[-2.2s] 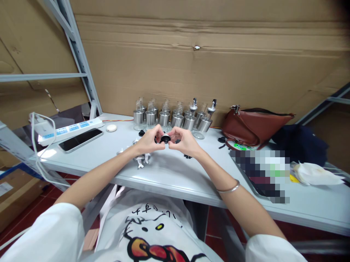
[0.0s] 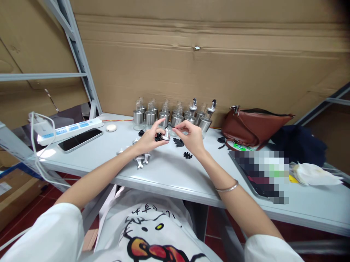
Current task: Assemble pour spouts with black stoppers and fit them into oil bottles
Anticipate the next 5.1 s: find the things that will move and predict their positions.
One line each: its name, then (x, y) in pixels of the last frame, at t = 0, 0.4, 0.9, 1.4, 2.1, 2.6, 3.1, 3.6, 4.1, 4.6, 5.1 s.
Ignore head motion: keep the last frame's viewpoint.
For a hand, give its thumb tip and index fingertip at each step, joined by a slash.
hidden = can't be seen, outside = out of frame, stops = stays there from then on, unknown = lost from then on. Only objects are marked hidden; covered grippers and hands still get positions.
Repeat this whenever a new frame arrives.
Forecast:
white pour spout with black stopper: (163, 135) (164, 135) (165, 133) (163, 133) (157, 134) (162, 134) (179, 122) (196, 114) (191, 115) (176, 124) (174, 134)
black spout lever cap: (171, 127) (169, 129) (169, 128) (167, 129) (160, 128) (166, 130) hidden hidden hidden hidden (181, 125)
steel-sleeved glass oil bottle: (138, 118) (138, 118) (138, 118) (138, 118) (138, 118) (138, 118) (138, 118) (149, 104) (170, 151) (169, 154) (169, 158)
left hand: (168, 142)/(166, 119) (168, 143)/(167, 120) (167, 140)/(168, 124) (166, 138)/(166, 125) (162, 138)/(163, 124) (165, 142)/(167, 125) (142, 112)/(136, 96) (148, 96)/(146, 83) (173, 143)/(167, 120) (174, 145)/(172, 125) (174, 146)/(170, 139)
right hand: (173, 129)/(176, 131) (171, 130)/(175, 133) (169, 133)/(172, 134) (164, 136)/(165, 132) (163, 138)/(161, 131) (161, 138)/(164, 128) (178, 124)/(173, 122) (188, 119)/(190, 111) (186, 126)/(185, 117) (178, 138)/(169, 127) (176, 144)/(170, 134)

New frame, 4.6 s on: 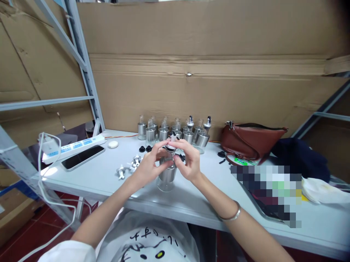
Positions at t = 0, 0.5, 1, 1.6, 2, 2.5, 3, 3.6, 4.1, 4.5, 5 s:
white pour spout with black stopper: (172, 145) (170, 153) (150, 97) (140, 120) stops
black spout lever cap: hidden (176, 146) (149, 88) (139, 114) stops
steel-sleeved glass oil bottle: (167, 172) (166, 176) (151, 130) (142, 134) stops
white pour spout: hidden hidden hidden hidden hidden (150, 171) (165, 152) (165, 151) (166, 156) stops
left hand: (172, 162)/(170, 143) (172, 164)/(168, 156) (151, 114)/(148, 101) (141, 126)/(139, 118) (137, 128)/(134, 119) (149, 138)/(152, 135) (165, 162)/(166, 149) (166, 158)/(159, 156) (170, 168)/(160, 160) (170, 166)/(159, 160) (170, 169)/(158, 162)
right hand: (175, 156)/(167, 146) (174, 161)/(168, 152) (188, 142)/(196, 127) (182, 143)/(180, 135) (159, 166)/(156, 161) (151, 172)/(151, 173) (166, 150)/(167, 151) (168, 149)/(168, 151) (168, 149)/(168, 155) (173, 147)/(171, 150) (188, 164)/(187, 166)

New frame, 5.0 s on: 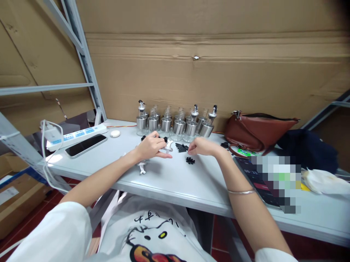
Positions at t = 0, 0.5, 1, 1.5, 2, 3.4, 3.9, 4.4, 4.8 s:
white pour spout: (169, 146) (170, 147) (170, 147) (169, 148) (170, 148) (176, 137) (176, 134) (173, 133) (172, 134)
black ribbed stopper: hidden hidden hidden hidden hidden hidden (156, 143) (159, 131) (163, 133)
left hand: (172, 158)/(160, 150) (172, 158)/(162, 150) (172, 158)/(163, 150) (171, 154)/(164, 150) (170, 153)/(164, 151) (156, 131)/(155, 133) (155, 145)/(158, 144) (159, 131)/(156, 130) (161, 134)/(157, 133)
right hand: (191, 153)/(189, 155) (187, 155)/(185, 158) (186, 159)/(184, 159) (186, 161)/(181, 158) (180, 158)/(179, 157) (181, 138)/(180, 134) (181, 134)/(182, 132) (174, 138)/(180, 134) (175, 137)/(181, 135)

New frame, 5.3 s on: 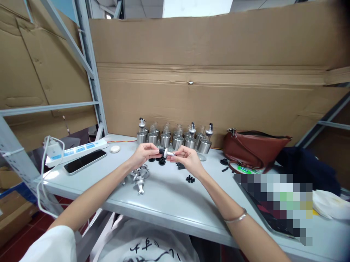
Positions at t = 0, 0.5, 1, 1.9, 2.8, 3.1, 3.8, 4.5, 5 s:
white pour spout: (167, 153) (170, 153) (168, 153) (166, 155) (165, 156) (164, 156) (159, 149) (155, 152) (160, 158)
black ribbed stopper: (162, 151) (166, 153) (165, 153) (165, 157) (165, 160) (164, 161) (155, 156) (153, 156) hidden
black spout lever cap: hidden hidden hidden hidden hidden hidden hidden (188, 163) (171, 164)
left hand: (160, 152)/(156, 152) (161, 154)/(161, 150) (164, 156)/(159, 155) (166, 158)/(161, 156) (166, 164)/(161, 158) (164, 167)/(160, 161) (161, 158)/(163, 152) (158, 155)/(158, 152) (167, 167)/(165, 157)
right hand: (170, 158)/(177, 156) (171, 155)/(171, 152) (169, 155)/(168, 150) (167, 159)/(165, 154) (166, 164)/(167, 159) (166, 167)/(168, 162) (181, 154)/(176, 152) (189, 160)/(187, 163) (173, 159)/(174, 161)

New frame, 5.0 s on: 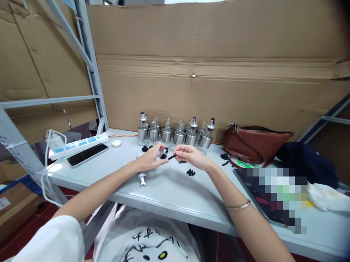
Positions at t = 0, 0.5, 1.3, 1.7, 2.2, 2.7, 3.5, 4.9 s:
black spout lever cap: (172, 157) (168, 156) (167, 152) (168, 153) (168, 152) (169, 152) (168, 150) (167, 150)
left hand: (168, 160)/(166, 151) (169, 160)/(167, 156) (170, 162)/(164, 155) (170, 160)/(163, 153) (166, 155)/(164, 153) (165, 152)/(165, 152) (168, 162)/(166, 154) (168, 157)/(164, 155)
right hand: (174, 153)/(175, 155) (169, 157)/(169, 157) (168, 154)/(166, 152) (168, 153)/(168, 151) (169, 154)/(166, 149) (169, 151)/(170, 147) (169, 152)/(170, 149) (168, 153)/(170, 152)

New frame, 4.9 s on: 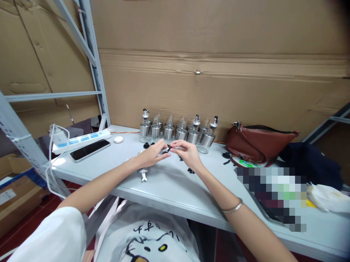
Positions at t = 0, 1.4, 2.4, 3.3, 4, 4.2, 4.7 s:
white pour spout: (165, 149) (165, 150) (164, 147) (199, 134) (185, 136) (183, 140) (181, 145)
black ribbed stopper: hidden hidden hidden (195, 137) (182, 140) (180, 145) (179, 150)
black spout lever cap: (169, 147) (168, 148) (169, 147) (204, 131) (192, 133) (188, 134) (182, 137)
steel-sleeved glass oil bottle: (156, 131) (156, 131) (156, 131) (166, 124) (177, 166) (175, 167) (174, 168)
left hand: (170, 154)/(166, 152) (170, 155)/(166, 153) (169, 153)/(167, 143) (170, 115)/(164, 99) (185, 154)/(183, 133) (185, 154)/(182, 140) (183, 156)/(174, 149)
right hand: (170, 150)/(173, 149) (169, 152)/(172, 151) (171, 149)/(171, 147) (205, 134)/(202, 128) (190, 137)/(190, 131) (187, 138)/(187, 130) (183, 141)/(179, 135)

